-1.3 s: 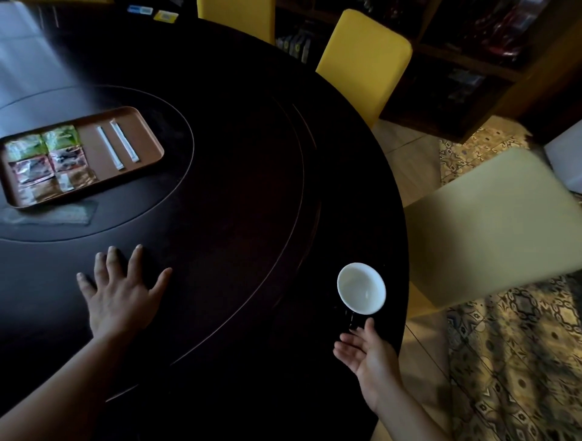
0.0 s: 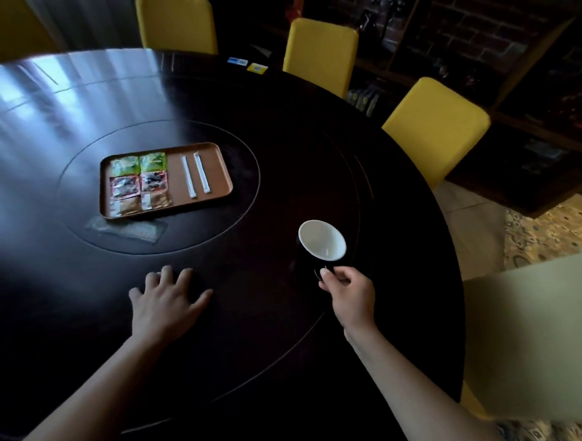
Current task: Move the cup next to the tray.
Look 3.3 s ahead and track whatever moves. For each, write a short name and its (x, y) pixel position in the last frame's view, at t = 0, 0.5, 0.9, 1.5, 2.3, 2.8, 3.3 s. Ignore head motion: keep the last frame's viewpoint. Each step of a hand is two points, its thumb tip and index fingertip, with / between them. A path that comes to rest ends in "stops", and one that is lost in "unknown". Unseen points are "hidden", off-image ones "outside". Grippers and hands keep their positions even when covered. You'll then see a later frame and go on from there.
black cup with white interior: (321, 244) (274, 193) (259, 173) (253, 162) (244, 155) stops
left hand: (209, 290)/(189, 277) (192, 248)/(175, 229) stops
right hand: (324, 270)/(325, 273) (275, 213)/(278, 216) (260, 191)/(263, 195) (252, 178)/(256, 185) (244, 172)/(249, 180) stops

